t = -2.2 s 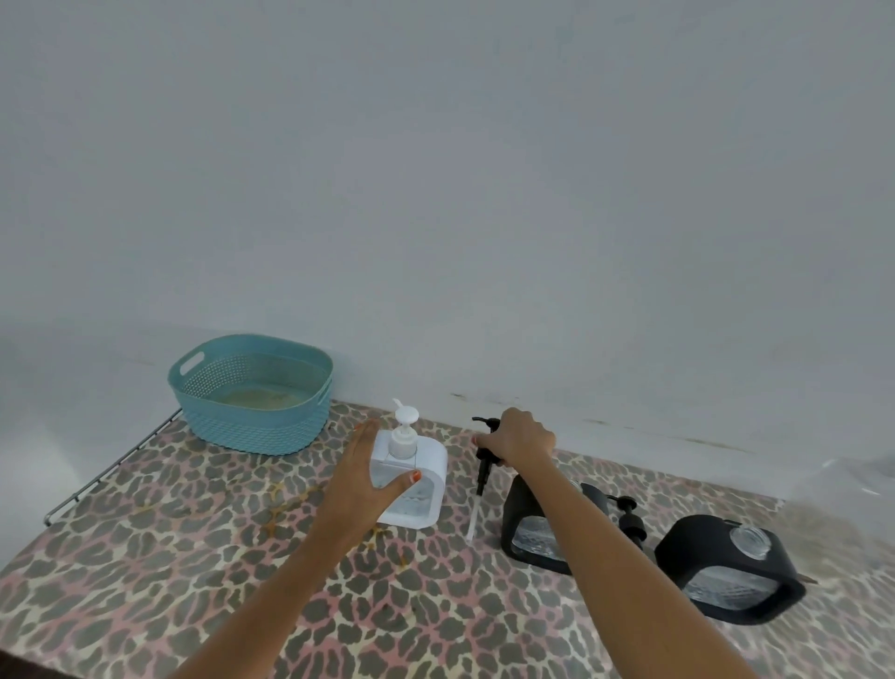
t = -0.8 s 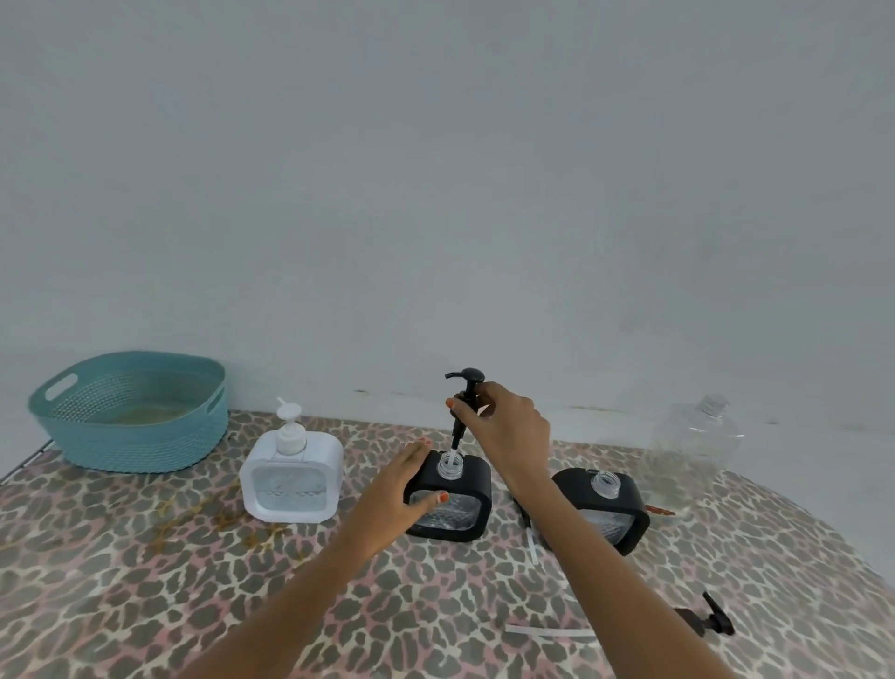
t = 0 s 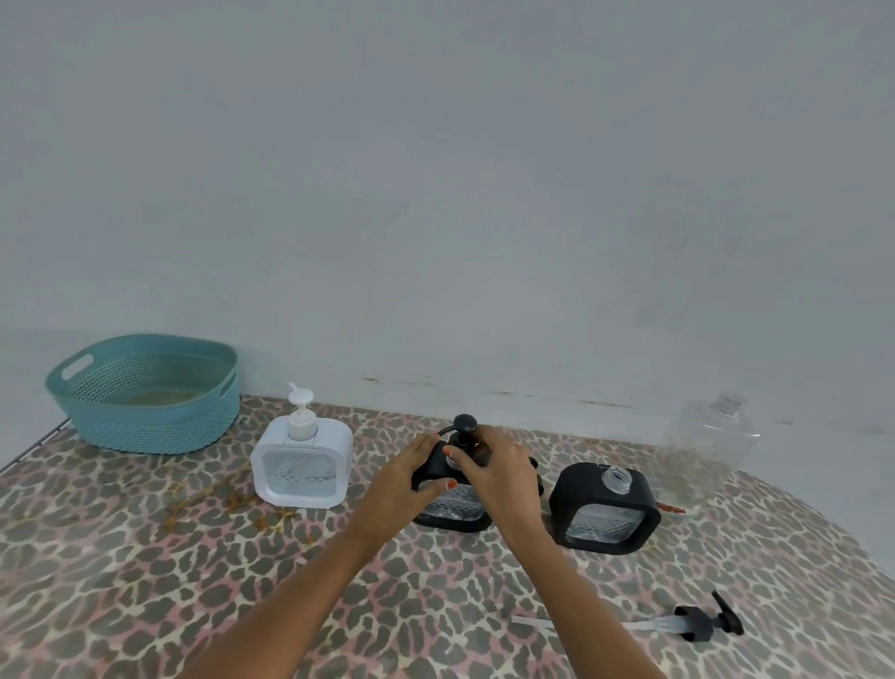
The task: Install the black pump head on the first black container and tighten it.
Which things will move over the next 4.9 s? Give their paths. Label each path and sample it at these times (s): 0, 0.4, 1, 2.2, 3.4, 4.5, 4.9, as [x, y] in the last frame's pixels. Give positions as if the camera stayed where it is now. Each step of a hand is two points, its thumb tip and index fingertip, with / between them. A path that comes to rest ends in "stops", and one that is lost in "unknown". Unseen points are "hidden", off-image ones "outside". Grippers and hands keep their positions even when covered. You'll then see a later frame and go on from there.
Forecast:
right hand: [449, 443]/[465, 433] [450, 453]/[463, 431] [456, 460]/[462, 434] [452, 460]/[460, 435] [450, 456]/[456, 438] [447, 457]/[455, 440] [448, 443]/[467, 441]

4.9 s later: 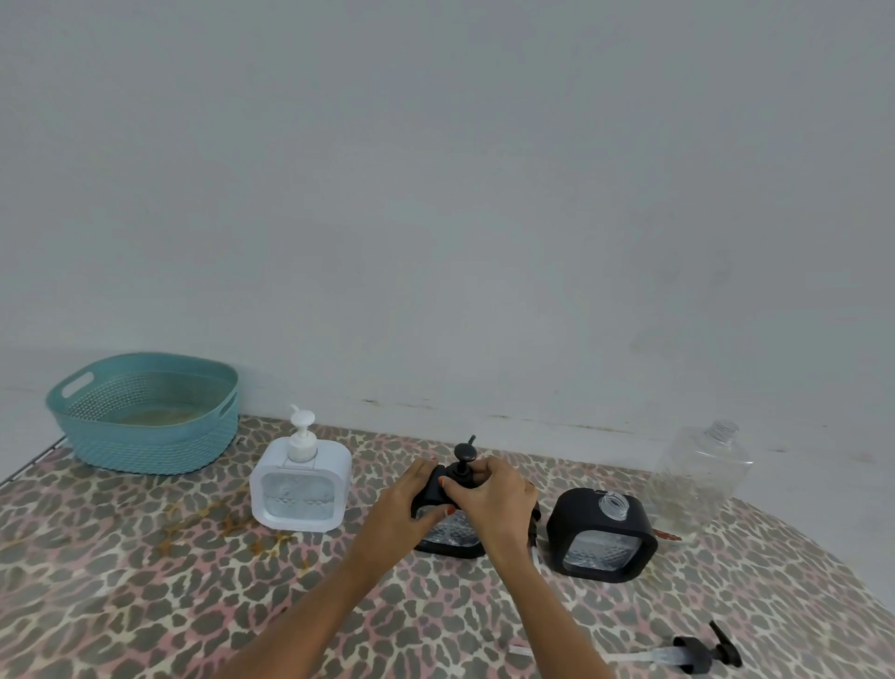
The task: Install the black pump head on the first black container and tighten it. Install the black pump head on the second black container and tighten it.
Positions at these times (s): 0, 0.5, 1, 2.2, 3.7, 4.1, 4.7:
black pump head: [536, 517] [536, 517] [536, 517] [574, 446] [656, 482] [639, 490] [639, 491]
left hand: [447, 502]/[437, 453] [451, 505]/[437, 459] [450, 503]/[435, 451] [476, 488]/[451, 417] [601, 527]/[590, 480] stops
right hand: [447, 467]/[466, 464] [443, 475]/[463, 470] [521, 462]/[532, 482] [554, 432]/[570, 446] [615, 479]/[628, 470] [605, 496]/[617, 482] [609, 508]/[626, 471]

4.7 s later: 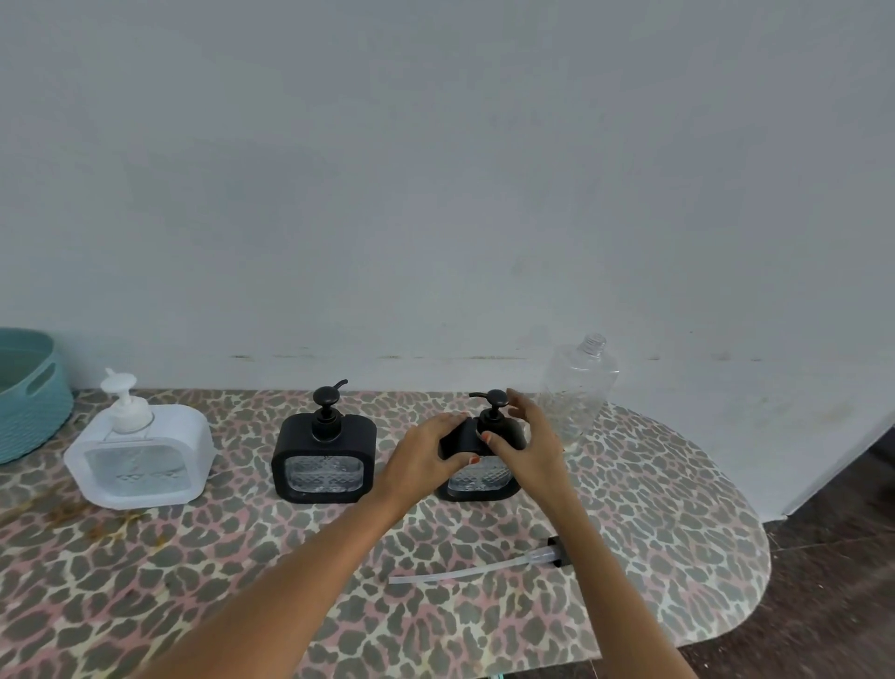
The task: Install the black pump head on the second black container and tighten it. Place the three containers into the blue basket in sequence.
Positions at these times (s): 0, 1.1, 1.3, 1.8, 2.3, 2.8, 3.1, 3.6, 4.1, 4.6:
left hand: [475, 452]/[466, 408] [475, 452]/[465, 409] [475, 452]/[465, 408] [474, 451]/[465, 408] [475, 451]/[466, 408] [477, 453]/[467, 408] [476, 452]/[466, 409] [477, 452]/[467, 408] [466, 441]/[449, 391] [318, 410]/[319, 353]
right hand: [484, 433]/[503, 395] [470, 428]/[496, 417] [475, 432]/[498, 406] [472, 426]/[500, 414] [473, 425]/[500, 414] [478, 430]/[489, 415] [472, 427]/[487, 417] [476, 425]/[490, 417] [481, 422]/[511, 388] [341, 392]/[361, 354]

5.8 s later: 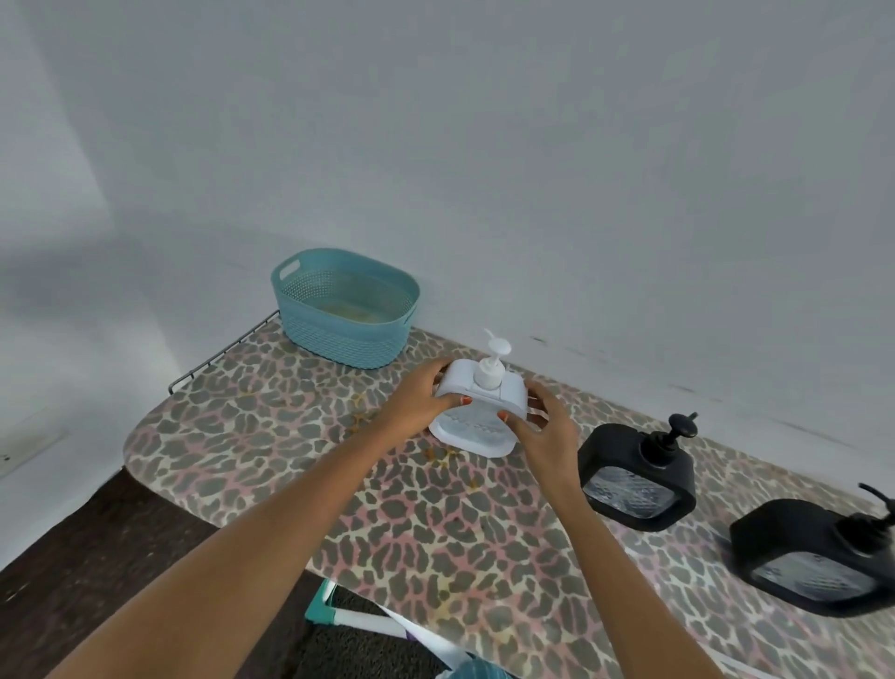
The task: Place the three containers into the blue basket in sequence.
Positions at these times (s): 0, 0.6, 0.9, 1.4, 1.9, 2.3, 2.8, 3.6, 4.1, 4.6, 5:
black pump head: [670, 437] [670, 437] [670, 437] [670, 437] [670, 437] [670, 437] [670, 437] [670, 437] [663, 436] [645, 385] [518, 256]
black square container: [636, 479] [636, 479] [636, 479] [636, 479] [636, 479] [636, 479] [636, 479] [636, 479] [637, 482] [617, 440] [496, 318]
white pump dispenser: [478, 409] [427, 310] [371, 258] [326, 268] [315, 281] [316, 280] [308, 278] stops
left hand: [468, 393]/[463, 358] [412, 296]/[397, 270] [360, 255]/[336, 228] [324, 280]/[290, 250] [320, 296]/[280, 272] [323, 292]/[286, 271] [330, 296]/[298, 271] [611, 449]/[592, 402] [625, 472]/[620, 422] [603, 426]/[592, 370] [487, 315]/[454, 255]
right hand: [504, 409]/[527, 379] [471, 302]/[468, 291] [417, 244]/[417, 237] [363, 259]/[359, 251] [342, 292]/[339, 259] [341, 308]/[344, 255] [396, 295]/[391, 274] [654, 447]/[647, 437] [674, 494]/[695, 473] [670, 450]/[667, 434] [547, 309]/[546, 299]

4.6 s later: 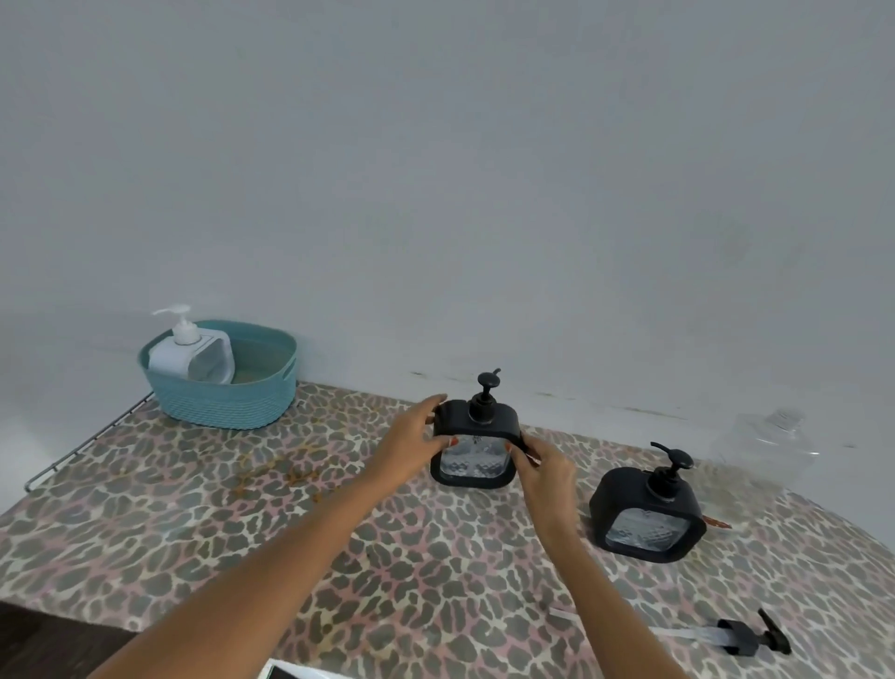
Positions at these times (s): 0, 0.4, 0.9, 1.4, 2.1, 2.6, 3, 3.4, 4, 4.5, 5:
black pump head: [485, 395] [359, 304] [236, 284] [231, 322] [219, 327] stops
black pump head: [671, 470] [671, 470] [671, 470] [671, 470] [671, 470] [671, 470] [671, 470] [671, 470] [669, 470] [651, 446] [477, 326]
black square container: [475, 447] [353, 358] [243, 333] [241, 358] [242, 364] [223, 361] stops
black square container: [646, 515] [646, 515] [646, 515] [646, 515] [646, 515] [646, 515] [646, 515] [646, 515] [655, 516] [637, 493] [467, 380]
left hand: [456, 436]/[445, 390] [336, 357]/[304, 311] [233, 337]/[203, 322] [228, 368]/[194, 353] [219, 368]/[182, 350] [211, 362]/[187, 349] [297, 392]/[290, 374] [484, 438]/[482, 425] [634, 508]/[621, 464] [617, 487]/[603, 445] [456, 382]/[442, 347]
right hand: [514, 446]/[514, 433] [394, 344]/[396, 336] [277, 312]/[271, 309] [271, 346]/[263, 349] [262, 359]/[250, 355] [274, 345]/[272, 330] [372, 399]/[372, 385] [540, 461]/[538, 447] [687, 517]/[702, 502] [677, 505]/[680, 488] [511, 376]/[508, 361]

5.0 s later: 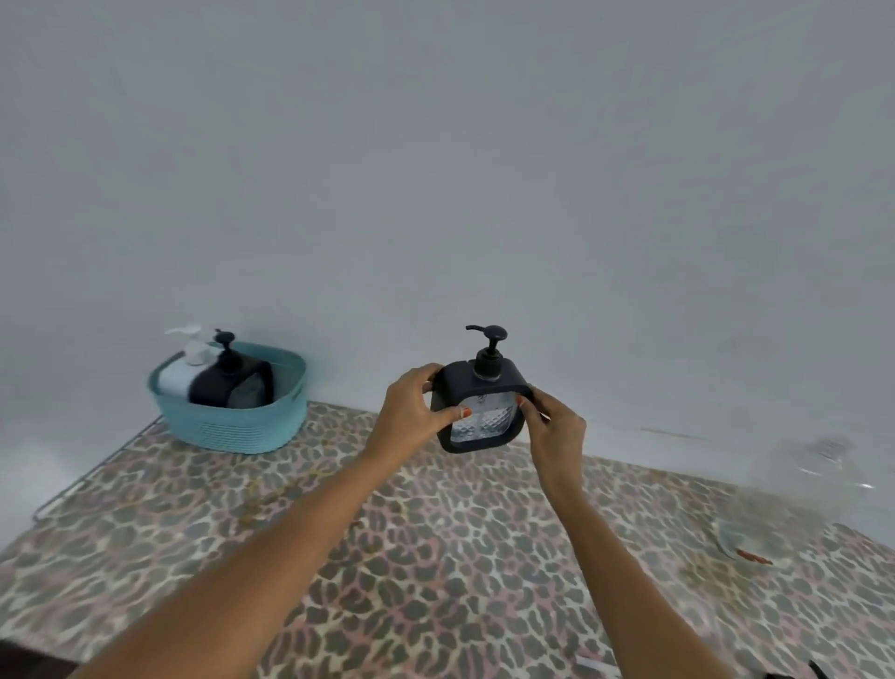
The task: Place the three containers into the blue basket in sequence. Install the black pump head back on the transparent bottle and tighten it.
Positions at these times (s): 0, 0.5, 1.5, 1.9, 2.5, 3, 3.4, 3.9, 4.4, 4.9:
black pump head: [491, 349] [299, 291] [259, 351] stops
black square container: [481, 406] [302, 344] [266, 380] [267, 383] stops
transparent bottle: [790, 501] [790, 501] [790, 501] [790, 501] [790, 501] [790, 501] [790, 501] [790, 501] [738, 489] [582, 479]
left hand: [469, 408]/[453, 370] [292, 351]/[271, 336] [259, 391]/[237, 377] [257, 388]/[238, 382] [330, 397]/[322, 370] [553, 443]/[545, 412] [727, 486]/[716, 453] [771, 516]/[734, 451] [748, 491]/[720, 454] [585, 486]/[554, 444]
right hand: [527, 400]/[524, 384] [346, 325]/[337, 318] [301, 367]/[296, 361] [297, 368]/[298, 370] [397, 394]/[395, 383] [624, 462]/[621, 442] [837, 525]/[834, 506] [795, 513]/[841, 500] [758, 503]/[775, 483] [595, 491]/[614, 468]

